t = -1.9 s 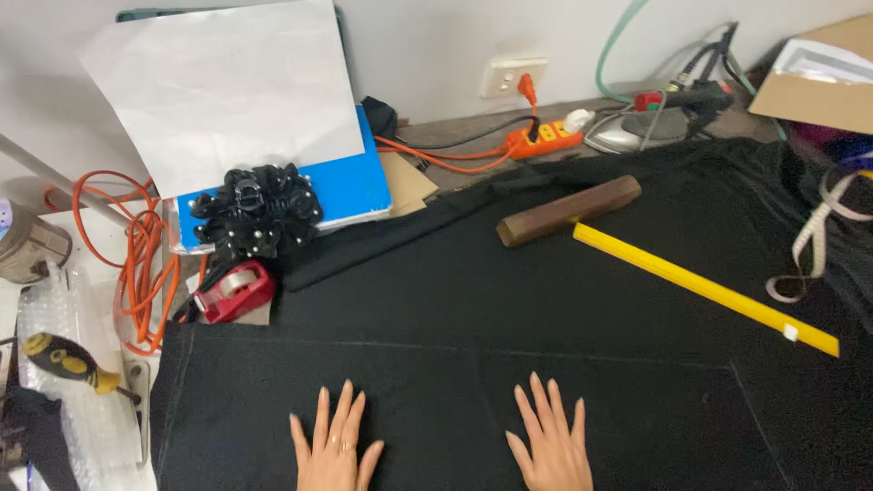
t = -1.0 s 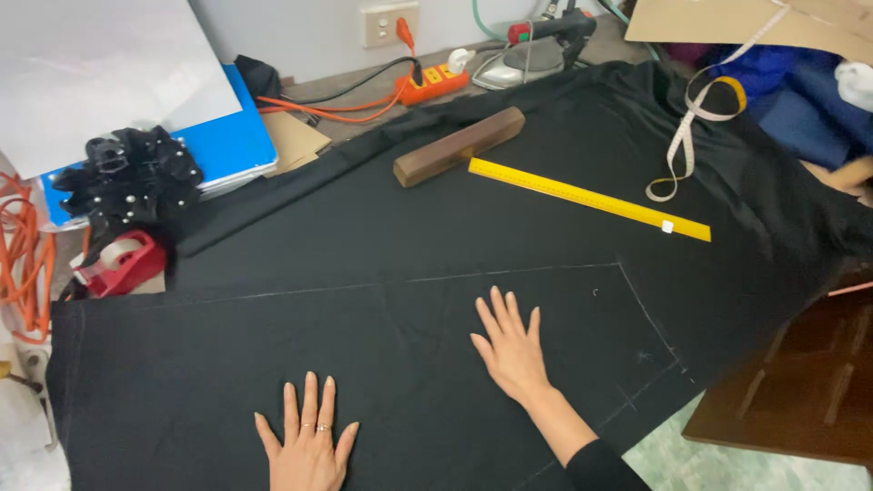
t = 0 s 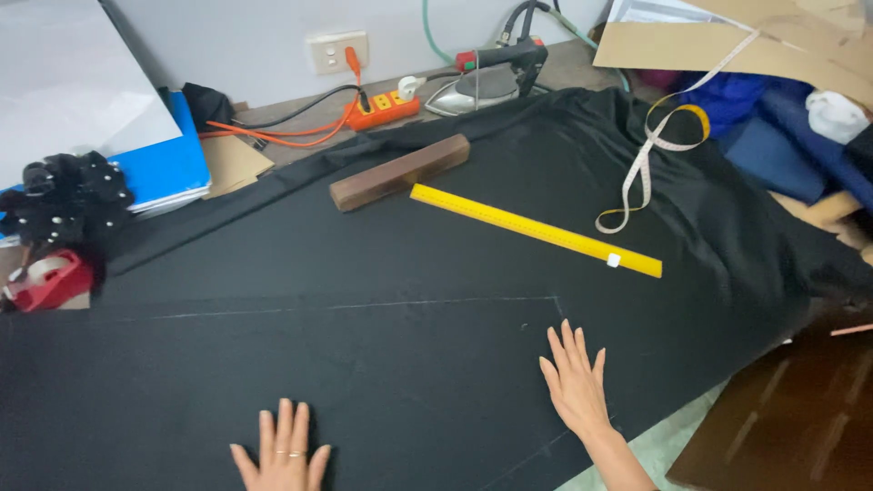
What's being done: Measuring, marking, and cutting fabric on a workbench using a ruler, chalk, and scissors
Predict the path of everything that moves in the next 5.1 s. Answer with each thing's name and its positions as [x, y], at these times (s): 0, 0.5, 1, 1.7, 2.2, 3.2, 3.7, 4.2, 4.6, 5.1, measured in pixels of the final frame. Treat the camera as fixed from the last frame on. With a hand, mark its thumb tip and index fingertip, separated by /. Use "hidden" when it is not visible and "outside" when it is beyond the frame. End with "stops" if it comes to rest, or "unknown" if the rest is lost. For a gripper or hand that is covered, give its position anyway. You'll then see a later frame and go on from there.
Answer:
white tailor's chalk: [614, 259] [614, 259] [617, 261] [617, 297] [606, 297] [548, 321] [529, 340] [528, 338] stops
left hand: [329, 446]/[303, 405] [442, 440]/[415, 405] [446, 445]/[420, 409] [447, 452]/[420, 415] [450, 453]/[422, 417] [455, 452]/[426, 419] stops
right hand: [544, 361]/[551, 329] [636, 288]/[630, 282] [611, 265]/[616, 259] [614, 297]/[611, 292] [606, 297]/[603, 295] [553, 322]/[546, 320] [533, 335]/[528, 340] stops

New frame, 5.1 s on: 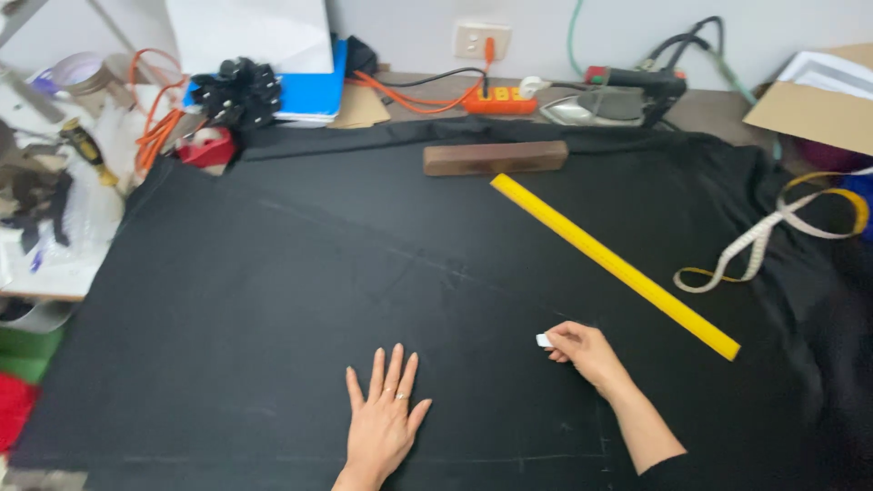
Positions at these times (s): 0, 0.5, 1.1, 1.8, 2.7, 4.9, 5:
white tailor's chalk: [543, 340] [537, 344] [535, 348] [508, 351] [508, 351] hidden hidden
large black fabric: [539, 263] [539, 263] [539, 263] [539, 263] [539, 263] [606, 235] [606, 235]
right hand: [549, 337]/[545, 342] [542, 338]/[538, 341] [538, 338]/[536, 348] [533, 355]/[546, 320] [576, 370]/[601, 340] [768, 273]/[755, 261] [782, 260]/[769, 260]

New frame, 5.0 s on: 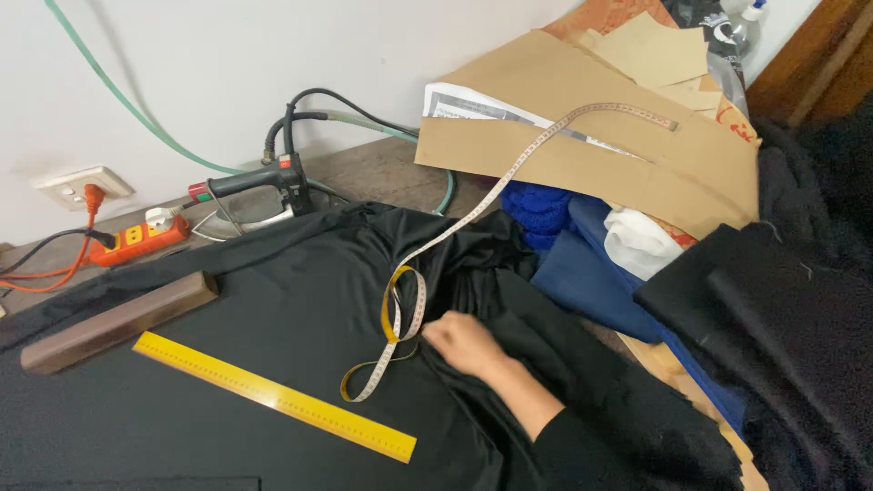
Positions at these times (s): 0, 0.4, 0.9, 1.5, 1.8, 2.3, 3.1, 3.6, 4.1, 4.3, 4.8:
large black fabric: [310, 341] [318, 339] [316, 343] [304, 343] [305, 344] [296, 344] [302, 349] [305, 356] [271, 399] [268, 398] [264, 390]
white and yellow measuring tape: [404, 267] [404, 267] [404, 267] [393, 274] [391, 275] [362, 329] [374, 308] [382, 292] [378, 286] [379, 304] [379, 304]
right hand: [430, 332]/[430, 329] [493, 308]/[512, 277] [535, 329]/[568, 316] [442, 456]/[438, 398] [441, 446]/[441, 438] [472, 340]/[453, 309] [457, 329]/[450, 308] [385, 337]/[382, 292] [388, 352]/[392, 314] [402, 372]/[404, 329] [342, 459]/[341, 429]

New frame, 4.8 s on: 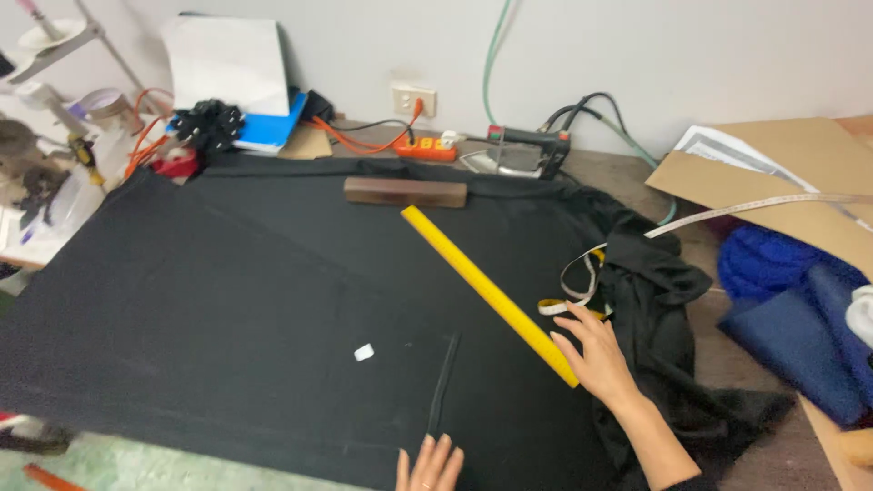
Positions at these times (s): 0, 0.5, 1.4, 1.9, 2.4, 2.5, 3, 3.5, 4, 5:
green-handled tailor's scissors: hidden hidden hidden [408, 164] [395, 159] [399, 155] [482, 160] [523, 398] outside outside
large black fabric: [443, 293] [443, 293] [412, 269] [405, 264] [445, 286] stops
left hand: [455, 470]/[461, 449] [321, 434]/[313, 403] [301, 383]/[299, 384] [297, 384]/[297, 384] [289, 383]/[289, 382] [291, 380]/[292, 374] [277, 363]/[279, 336] [353, 374]/[367, 334] [413, 439]/[436, 398] [409, 449]/[436, 412]
right hand: [556, 337]/[553, 321] [467, 246]/[464, 243] [436, 172]/[433, 166] [430, 172]/[422, 160] [429, 164]/[426, 154] [434, 157]/[427, 147] [496, 215]/[502, 206] [471, 431]/[491, 411] outside outside

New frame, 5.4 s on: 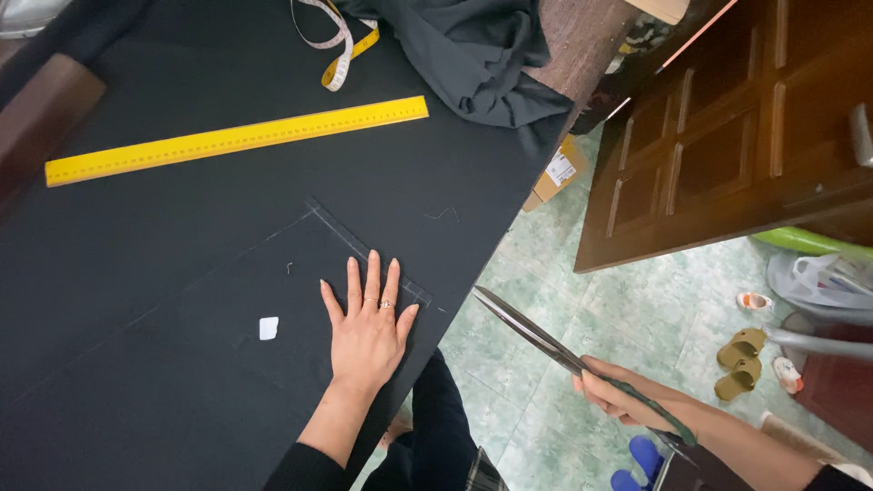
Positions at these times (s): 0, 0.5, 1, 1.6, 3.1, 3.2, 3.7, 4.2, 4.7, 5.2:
green-handled tailor's scissors: [573, 364] [571, 361] [533, 357] [511, 345] [518, 343] [518, 344] [523, 347] [515, 348] [498, 340] [500, 340]
left hand: [416, 306]/[395, 260] [416, 308]/[396, 261] [410, 307]/[399, 267] [406, 324]/[416, 302] stops
right hand: [583, 372]/[586, 399] [577, 368]/[598, 396] [539, 370]/[524, 378] [510, 361]/[537, 375] [519, 360]/[532, 375] [518, 361]/[541, 376] [517, 362]/[545, 376] [516, 361]/[523, 342] [487, 350]/[515, 371] [490, 350]/[516, 371]

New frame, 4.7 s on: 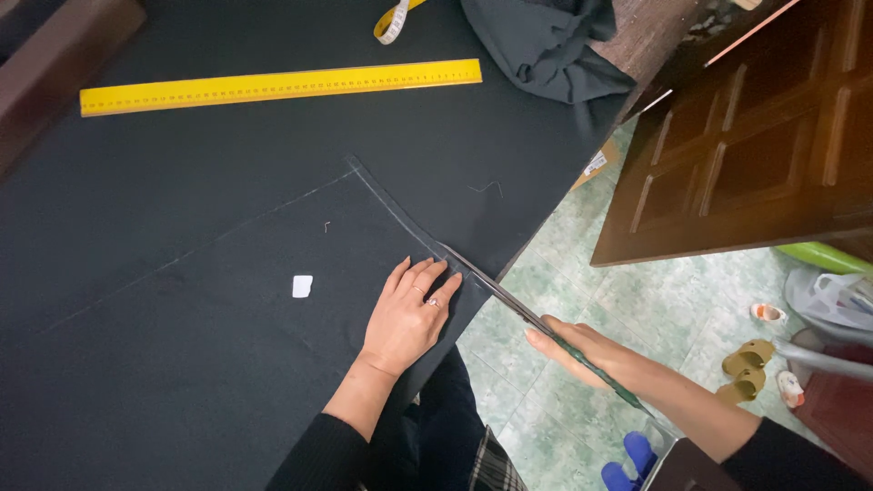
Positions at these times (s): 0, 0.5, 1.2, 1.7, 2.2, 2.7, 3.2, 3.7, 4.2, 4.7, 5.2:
green-handled tailor's scissors: [537, 323] [538, 324] [515, 314] [511, 309] [512, 308] [511, 308] [496, 296] [503, 298] [487, 289] [495, 292] [475, 278]
left hand: [444, 298]/[462, 274] [443, 300]/[460, 275] [445, 296]/[452, 273] [391, 216]/[363, 175] [396, 217]/[370, 174] stops
right hand: [526, 333]/[551, 356] [527, 332]/[551, 357] [508, 330]/[528, 352] [504, 328]/[537, 336] [506, 323]/[538, 339] [504, 316]/[539, 334] [489, 308]/[525, 325] [496, 311]/[522, 334] [482, 300]/[505, 325] [484, 304]/[509, 327] [468, 291]/[494, 319]

